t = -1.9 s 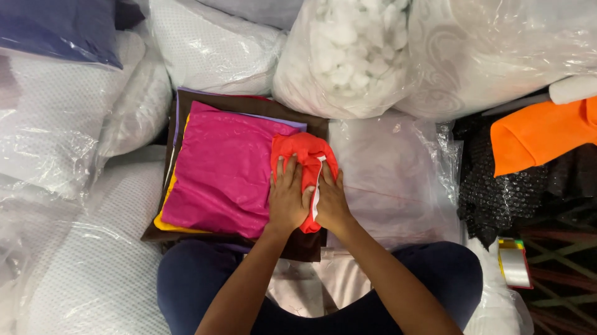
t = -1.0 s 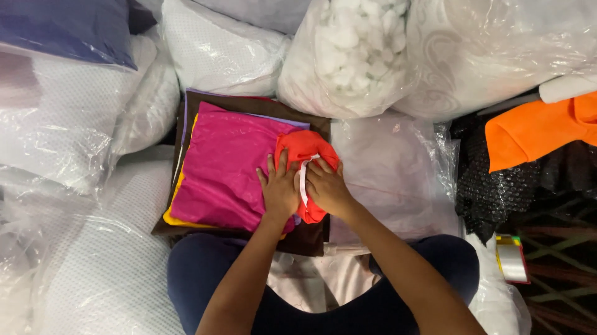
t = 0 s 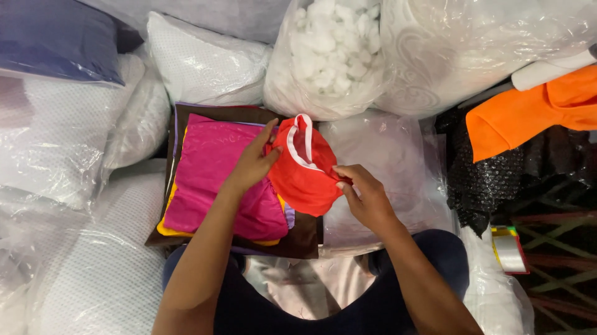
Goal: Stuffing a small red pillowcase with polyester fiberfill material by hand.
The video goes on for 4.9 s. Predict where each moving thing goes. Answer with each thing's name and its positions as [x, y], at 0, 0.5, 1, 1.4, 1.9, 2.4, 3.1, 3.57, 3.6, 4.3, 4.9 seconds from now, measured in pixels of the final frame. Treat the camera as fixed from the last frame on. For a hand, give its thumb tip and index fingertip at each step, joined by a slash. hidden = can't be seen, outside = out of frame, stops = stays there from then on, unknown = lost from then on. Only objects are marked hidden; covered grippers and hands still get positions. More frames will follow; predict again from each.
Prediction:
small red zippered pillowcase: [306, 167] [308, 155] [304, 171] [307, 169] [306, 175] [292, 199] [333, 186] [326, 184] [327, 183] [308, 174] [304, 175]
left hand: [281, 150]/[278, 120] [265, 136]/[264, 136] [272, 162]/[273, 155] [266, 159]/[269, 153] [256, 152]/[259, 147] [258, 157]/[265, 153] [299, 178]/[304, 174] [304, 191]/[291, 163] [302, 192]/[292, 166] [267, 167]/[255, 155] [269, 174]/[272, 177]
right hand: [340, 182]/[333, 169] [361, 166]/[355, 165] [348, 172]/[341, 166] [360, 168]/[353, 165] [345, 176]/[347, 167] [338, 198]/[338, 184] [368, 145]/[371, 152] [371, 151]/[374, 159] [375, 151]/[376, 158] [363, 164]/[369, 169] [355, 162]/[344, 155]

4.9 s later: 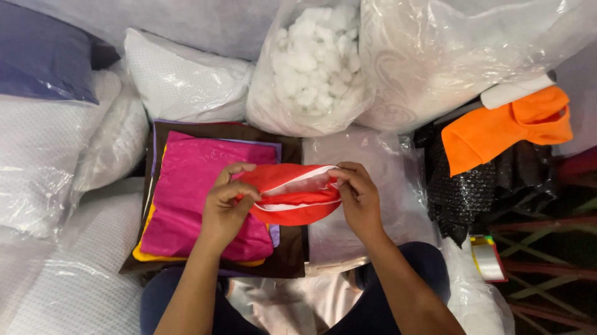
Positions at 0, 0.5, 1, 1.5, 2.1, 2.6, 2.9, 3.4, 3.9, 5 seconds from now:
small red zippered pillowcase: [291, 194] [296, 193] [297, 194] [293, 186] [294, 187] [293, 183] [292, 182] [288, 193] [290, 190] [277, 190]
white fiberfill clump: hidden hidden hidden [304, 31] [325, 34] [329, 32] [326, 40] [304, 160] [305, 167] [285, 169]
left hand: [255, 193]/[259, 196] [262, 185]/[269, 165] [267, 187]/[273, 161] [264, 175]/[269, 151] [264, 175]/[270, 149] [263, 169]/[266, 145] [265, 167]/[265, 144] [285, 187]/[272, 147] [265, 171]/[265, 164] [266, 175]/[265, 157]
right hand: [342, 180]/[330, 173] [342, 180]/[342, 163] [309, 70]/[314, 55] [324, 28]/[323, 24] [336, 28]/[350, 5] [353, 32]/[354, 32] [332, 38]/[342, 28] [309, 147]/[307, 136] [315, 162]/[322, 151] [297, 185]/[291, 168]

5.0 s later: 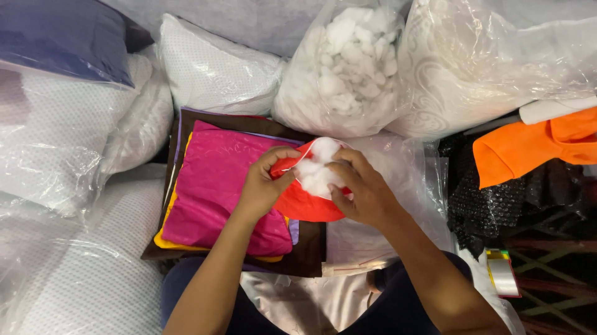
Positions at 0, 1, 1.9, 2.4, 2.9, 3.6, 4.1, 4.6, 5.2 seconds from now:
small red zippered pillowcase: [310, 189] [318, 186] [311, 188] [312, 189] [314, 185] [318, 183] [318, 183] [316, 181] [325, 185]
left hand: [297, 173]/[298, 155] [295, 172]/[281, 157] [293, 169]/[288, 162] [287, 165]/[284, 162] [281, 160]/[276, 154] [287, 176]/[291, 171] [288, 177]/[291, 169] [284, 174]/[284, 163] [288, 175]/[293, 170]
right hand: [331, 185]/[327, 168] [360, 174]/[363, 162] [324, 198]/[321, 182] [318, 204]/[305, 187] [344, 183]/[340, 183] [332, 203]/[328, 175] [313, 209]/[309, 186] [324, 199]/[324, 173] [347, 96]/[351, 77]

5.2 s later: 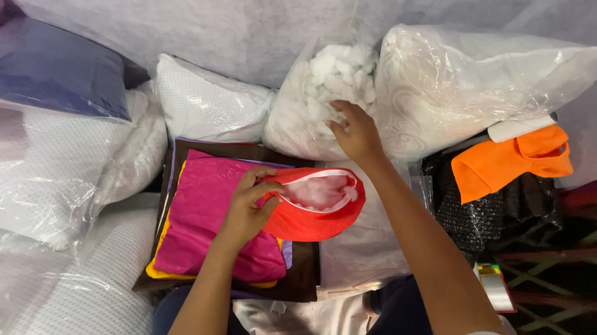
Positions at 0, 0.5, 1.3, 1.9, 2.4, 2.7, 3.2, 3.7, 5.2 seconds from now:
small white fiberfill tuft: hidden [346, 82] [307, 182] hidden hidden hidden hidden hidden hidden
left hand: [279, 197]/[283, 191] [275, 195]/[283, 190] [274, 192]/[280, 186] [276, 196]/[281, 190] [277, 194]/[279, 188] [277, 196]/[279, 189] [281, 196]/[277, 180] [274, 192]/[267, 173] [278, 186]/[276, 178]
right hand: [331, 122]/[333, 104] [351, 87]/[351, 80] [311, 191]/[319, 184] [295, 209]/[286, 189] [301, 208]/[295, 188] [288, 212]/[279, 194] [279, 222]/[281, 199] [310, 204]/[312, 199] [360, 94]/[354, 96]

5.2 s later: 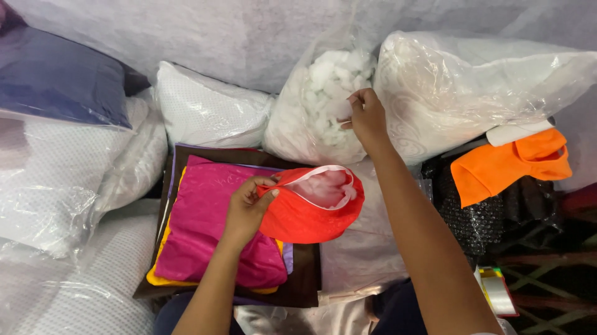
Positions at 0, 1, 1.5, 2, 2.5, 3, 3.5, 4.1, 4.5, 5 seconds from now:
small white fiberfill tuft: [344, 110] [319, 190] hidden hidden hidden hidden hidden hidden hidden hidden
white fiberfill clump: hidden hidden hidden hidden hidden hidden [334, 95] [348, 84] [359, 144] [327, 176]
left hand: [276, 192]/[274, 183] [281, 199]/[283, 193] [282, 202]/[284, 197] [278, 197]/[279, 192] [285, 198]/[285, 193] stops
right hand: [356, 98]/[351, 100] [346, 171]/[348, 166] [306, 222]/[302, 191] [337, 201]/[336, 187] [358, 154]/[363, 145] [343, 87]/[343, 85] [325, 100]/[327, 92] [353, 89]/[354, 83] [372, 146]/[374, 136] [345, 178]/[341, 166]

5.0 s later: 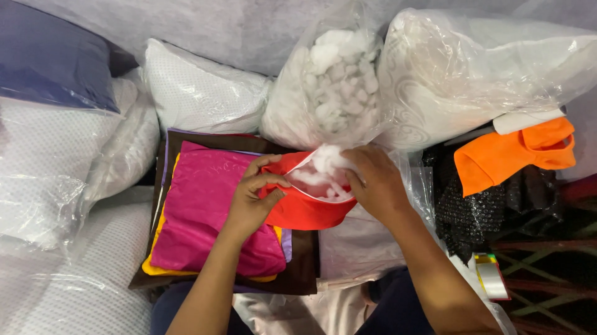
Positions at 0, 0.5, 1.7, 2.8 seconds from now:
left hand: [287, 190]/[288, 184] [286, 192]/[287, 187] [286, 195]/[285, 190] [277, 184]/[269, 166]
right hand: [348, 168]/[343, 155] [325, 207]/[319, 187] [344, 190]/[339, 178] [331, 201]/[326, 176]

